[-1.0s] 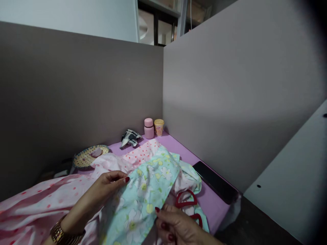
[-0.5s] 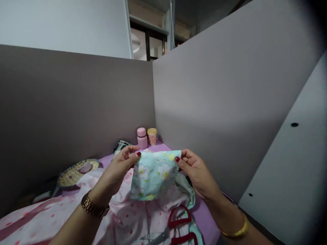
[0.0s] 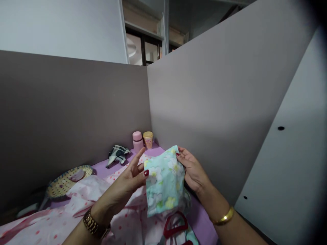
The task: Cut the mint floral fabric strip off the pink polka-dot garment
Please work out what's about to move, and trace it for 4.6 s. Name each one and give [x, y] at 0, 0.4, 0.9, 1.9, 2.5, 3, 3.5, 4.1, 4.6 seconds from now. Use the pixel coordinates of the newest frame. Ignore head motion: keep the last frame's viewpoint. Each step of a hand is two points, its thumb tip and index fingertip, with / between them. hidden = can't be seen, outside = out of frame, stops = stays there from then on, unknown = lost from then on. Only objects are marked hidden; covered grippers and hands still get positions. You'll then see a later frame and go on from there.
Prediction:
mint floral fabric strip: [165, 182] [166, 182] [163, 185] [167, 199] [151, 203] [149, 202] [149, 204] [149, 206] [146, 210]
pink polka-dot garment: [115, 218] [115, 218] [115, 218] [115, 218] [115, 218] [115, 218] [82, 218] [74, 219] [70, 223]
left hand: [150, 169]/[146, 149] [151, 170]/[146, 154] [144, 176]/[146, 175] [152, 189]/[147, 170] [124, 187]/[124, 170] [102, 206]/[107, 190] [127, 194]/[129, 192] [125, 184]/[126, 186] [119, 184]/[118, 193]

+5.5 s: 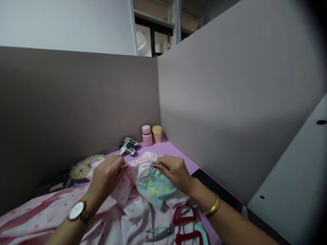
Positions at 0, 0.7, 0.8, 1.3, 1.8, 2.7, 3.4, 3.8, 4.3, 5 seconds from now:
mint floral fabric strip: [156, 185] [160, 189] [159, 185] [158, 180] [153, 187] [156, 187] [155, 189] [155, 185] [158, 166] [170, 192]
pink polka-dot garment: [112, 208] [111, 225] [113, 216] [114, 212] [113, 217] [113, 217] [96, 203] [112, 218] [117, 211] [98, 209]
left hand: [125, 164]/[121, 168] [146, 177]/[144, 160] [146, 171]/[146, 166] [141, 165]/[135, 174] [143, 170]/[138, 177] [142, 172]/[141, 180] [144, 176]/[145, 178] [146, 171]/[145, 176] [139, 153]/[138, 153] [130, 209]/[137, 204]
right hand: [155, 163]/[153, 164] [157, 165]/[154, 174] [158, 163]/[155, 170] [163, 158]/[163, 164] [151, 177]/[151, 179] [147, 182]/[149, 186] [150, 167]/[147, 173] [152, 162]/[151, 166] [164, 150]/[160, 151] [195, 236]/[183, 226]

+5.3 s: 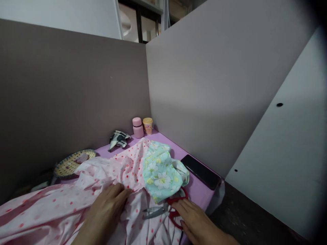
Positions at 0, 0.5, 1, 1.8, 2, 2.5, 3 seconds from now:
pink polka-dot garment: [92, 194] [92, 194] [101, 200] stops
red-handled scissors: [170, 209] [200, 235] [174, 219] [164, 217] [164, 214] [167, 210] [164, 211]
left hand: [120, 201]/[132, 197] [143, 199]/[149, 197] [151, 192]/[154, 191] [145, 193]/[155, 192] [153, 197]/[160, 192] [154, 193]/[156, 192] [152, 192]/[153, 192]
right hand: [188, 227]/[170, 208] [196, 240]/[183, 219] [178, 237]/[166, 224] [163, 239]/[154, 225] [164, 233]/[156, 222] [167, 229]/[161, 219] [161, 226]/[159, 219]

